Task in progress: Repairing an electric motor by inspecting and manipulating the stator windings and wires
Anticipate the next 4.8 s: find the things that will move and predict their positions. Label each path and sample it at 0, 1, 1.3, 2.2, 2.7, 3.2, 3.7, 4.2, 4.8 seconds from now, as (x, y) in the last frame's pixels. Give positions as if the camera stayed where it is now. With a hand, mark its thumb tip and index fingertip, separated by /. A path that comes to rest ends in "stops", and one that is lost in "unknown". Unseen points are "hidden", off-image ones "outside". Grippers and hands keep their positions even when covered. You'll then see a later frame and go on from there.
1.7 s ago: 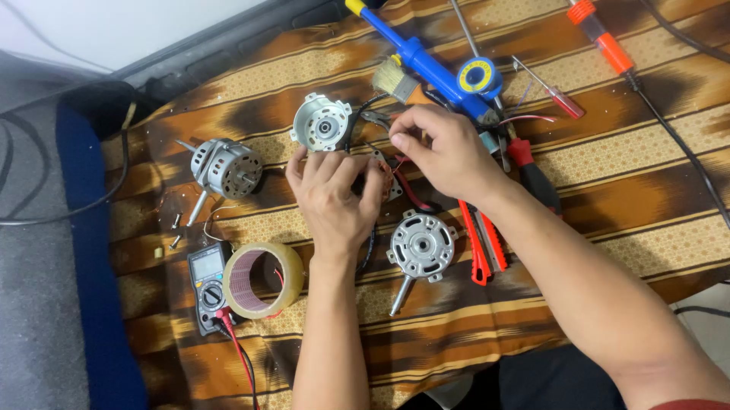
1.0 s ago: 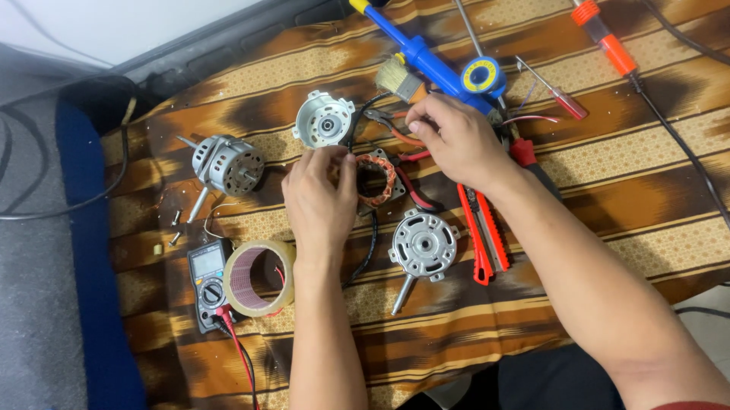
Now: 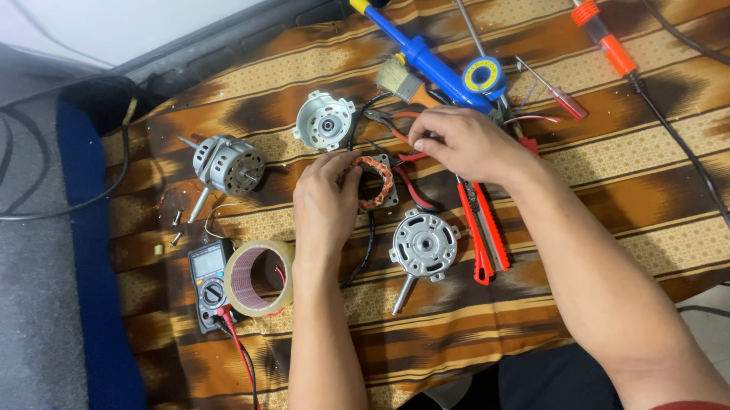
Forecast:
motor stator with copper windings: (371, 182) (371, 183) (371, 182) (371, 183) (371, 183) (369, 184) (356, 189) (353, 188) (362, 188)
thin copper wire strand: (405, 150) (397, 155) (398, 151) (390, 156) (391, 156) (392, 152) (384, 157) (382, 164) (379, 167)
left hand: (360, 169)/(360, 153) (359, 170)/(358, 154) (359, 170)/(358, 155) (359, 171)/(358, 155) (359, 170)/(357, 155) (357, 173)/(358, 156) (345, 181)/(347, 164) stops
right hand: (419, 140)/(413, 145) (405, 148)/(402, 148) (405, 145)/(402, 143) (398, 151)/(392, 145) (400, 152)/(394, 147) (405, 146)/(397, 138) (388, 151)/(385, 156) (388, 157)/(391, 166) (383, 163)/(384, 167)

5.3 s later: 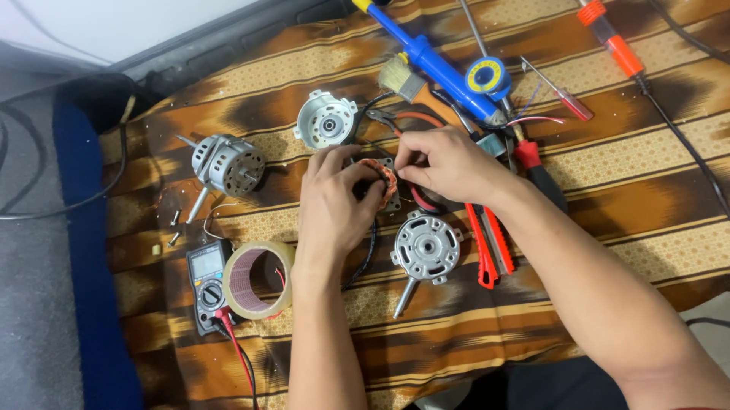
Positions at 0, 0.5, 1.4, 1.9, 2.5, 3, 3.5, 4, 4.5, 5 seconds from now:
thin copper wire strand: (395, 173) (394, 172) (388, 164) (411, 151) (400, 172) (385, 170) (406, 146) (427, 133) (390, 154) (380, 145)
left hand: (379, 184)/(375, 179) (380, 180)/(378, 177) (379, 165)/(380, 167) (358, 174)/(366, 155) (361, 174)/(368, 156) (358, 173)/(371, 160) (361, 173)/(371, 157) (401, 164)/(404, 162) (377, 160)/(393, 162) (349, 152)/(378, 143)
right hand: (400, 170)/(399, 168) (402, 172)/(400, 171) (394, 172)/(371, 152) (434, 138)/(412, 108) (404, 171)/(411, 174) (389, 167)/(391, 170) (421, 136)/(410, 138) (473, 74)/(444, 91) (399, 139)/(378, 110) (395, 138)/(388, 139)

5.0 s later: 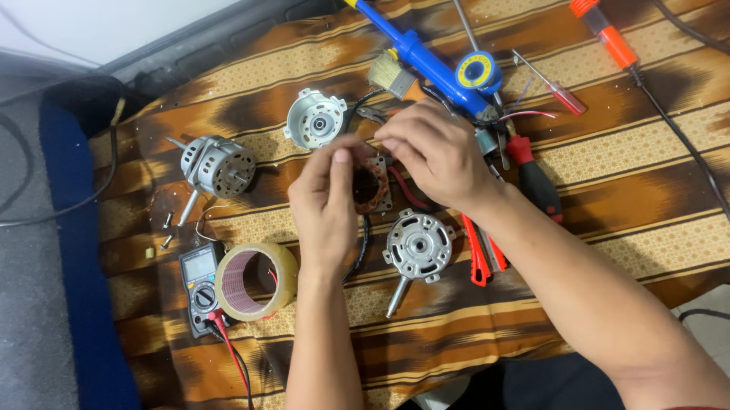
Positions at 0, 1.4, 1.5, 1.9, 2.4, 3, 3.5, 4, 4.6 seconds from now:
thin copper wire strand: (367, 143) (386, 151) (386, 153) (386, 157) (377, 159) (371, 159) (366, 161) (366, 162) (367, 167)
left hand: (336, 152)/(365, 142) (346, 166)/(342, 165) (351, 170)/(346, 167) (355, 176)/(353, 173) (367, 185)/(362, 178) (363, 182)/(359, 179) (358, 169)/(359, 171) stops
right hand: (382, 137)/(376, 138) (406, 147)/(399, 145) (404, 147)/(399, 145) (395, 153)/(393, 152) (381, 158)/(382, 155) (376, 157)/(370, 155) (375, 153)/(368, 154) (368, 156)/(364, 158) (373, 169)/(361, 162)

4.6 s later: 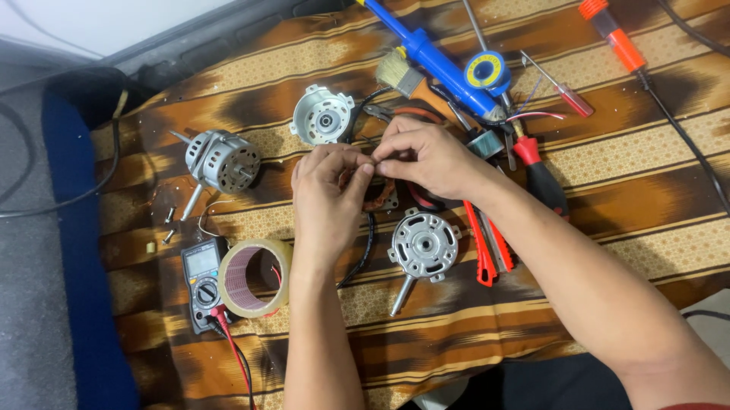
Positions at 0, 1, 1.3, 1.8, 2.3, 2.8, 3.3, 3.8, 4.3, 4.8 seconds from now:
motor stator with copper windings: (372, 184) (372, 183) (362, 184) (395, 172) (370, 182) (399, 210) outside outside stops
thin copper wire strand: (374, 165) (387, 153) (382, 148) (379, 136) (381, 131) hidden hidden hidden hidden hidden
left hand: (369, 168)/(369, 166) (352, 182)/(356, 172) (351, 183)/(359, 173) (363, 173)/(372, 162) (359, 170)/(366, 165) (385, 176)/(377, 153) (344, 304)/(305, 271) (345, 348)/(326, 327) (361, 332)/(356, 314) (360, 341)/(360, 329)
right hand: (380, 168)/(368, 160) (400, 149)/(404, 155) (400, 124)/(391, 131) (394, 116)/(382, 121) (391, 109)/(384, 114) (406, 117)/(397, 105) (333, 193)/(325, 189) (365, 153)/(359, 153) (431, 146)/(423, 146) (435, 154)/(429, 152)

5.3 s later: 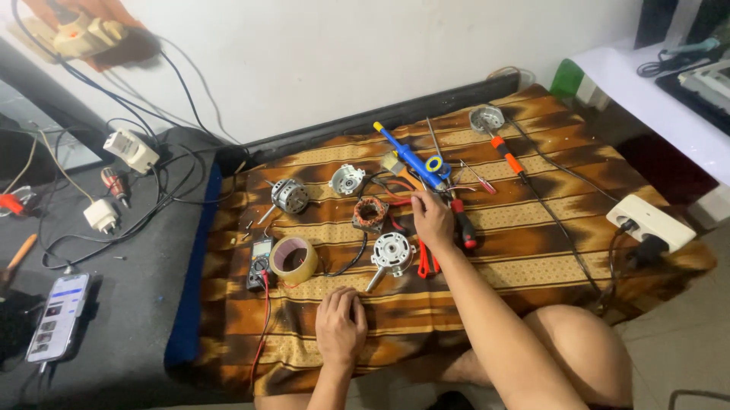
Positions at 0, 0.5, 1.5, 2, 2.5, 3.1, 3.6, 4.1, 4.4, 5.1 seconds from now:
left hand: (356, 298)/(357, 293) (355, 294)/(357, 289) (378, 198)/(378, 196) (378, 194)/(379, 189) (383, 191)/(383, 188) stops
right hand: (414, 199)/(413, 196) (407, 190)/(405, 189) (394, 164)/(392, 170) (390, 159)/(376, 170) (397, 156)/(386, 170) (422, 148)/(394, 155) (418, 150)/(391, 158) (396, 174)/(396, 159) stops

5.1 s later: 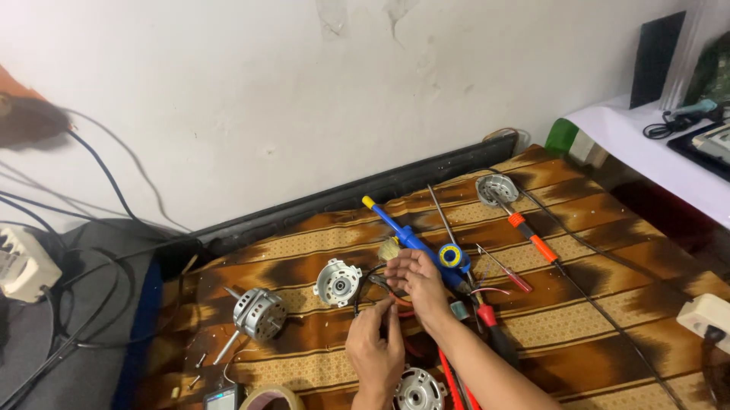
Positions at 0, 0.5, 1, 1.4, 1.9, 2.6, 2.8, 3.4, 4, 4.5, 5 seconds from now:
thin copper wire strand: hidden hidden hidden hidden hidden (385, 300) (382, 303) (375, 302) (371, 301) (364, 300) (378, 280)
left hand: (394, 309)/(393, 301) (393, 307)/(392, 300) (393, 308)/(394, 302) (393, 310)/(394, 303) (392, 309)/(393, 302) (371, 310)/(372, 301) (366, 307)/(369, 300) (357, 302)/(360, 295) (355, 302)/(348, 292) (344, 300)/(335, 291) (360, 276)/(354, 264)
right hand: (404, 273)/(398, 258) (407, 274)/(396, 258) (406, 276)/(390, 264) (404, 275)/(388, 269) (402, 288)/(399, 290) (401, 289)/(398, 291) (401, 288)/(399, 291) (402, 287)/(398, 290) (403, 291)/(400, 293) (396, 285)/(381, 287) (407, 266)/(390, 268)

